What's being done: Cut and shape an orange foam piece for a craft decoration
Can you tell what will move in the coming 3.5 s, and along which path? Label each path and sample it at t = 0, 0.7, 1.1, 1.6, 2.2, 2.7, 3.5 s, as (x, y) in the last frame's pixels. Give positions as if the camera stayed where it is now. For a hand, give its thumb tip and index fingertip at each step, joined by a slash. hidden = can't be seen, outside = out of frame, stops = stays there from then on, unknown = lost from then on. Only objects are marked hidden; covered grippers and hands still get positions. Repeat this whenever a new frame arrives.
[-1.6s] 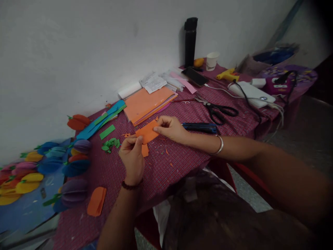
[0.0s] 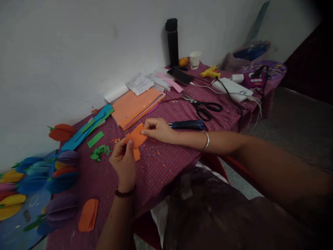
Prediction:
small orange foam rectangle: (136, 137) (138, 137) (139, 137) (139, 138) (146, 144) (146, 145) (144, 142)
left hand: (132, 141)/(131, 139) (131, 141)/(131, 141) (133, 142)/(133, 141) (133, 142)/(133, 143) (142, 144)/(144, 144) (141, 143)/(142, 146) (142, 142)/(138, 156)
right hand: (140, 132)/(148, 132) (142, 129)/(149, 130) (144, 130)/(149, 130) (144, 130)/(149, 130) (147, 139)/(137, 133) (144, 139)/(138, 133) (141, 140)/(145, 138)

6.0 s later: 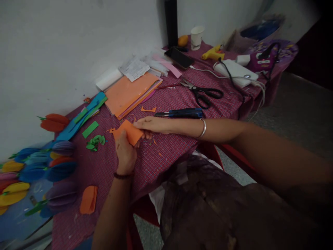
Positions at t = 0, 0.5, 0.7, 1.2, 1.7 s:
small orange foam rectangle: (132, 133) (133, 133) (122, 132) (136, 124) (131, 124)
right hand: (131, 126)/(139, 133) (132, 129)/(141, 136) (134, 132)/(142, 138) (134, 123)/(138, 122) (136, 128)/(137, 126)

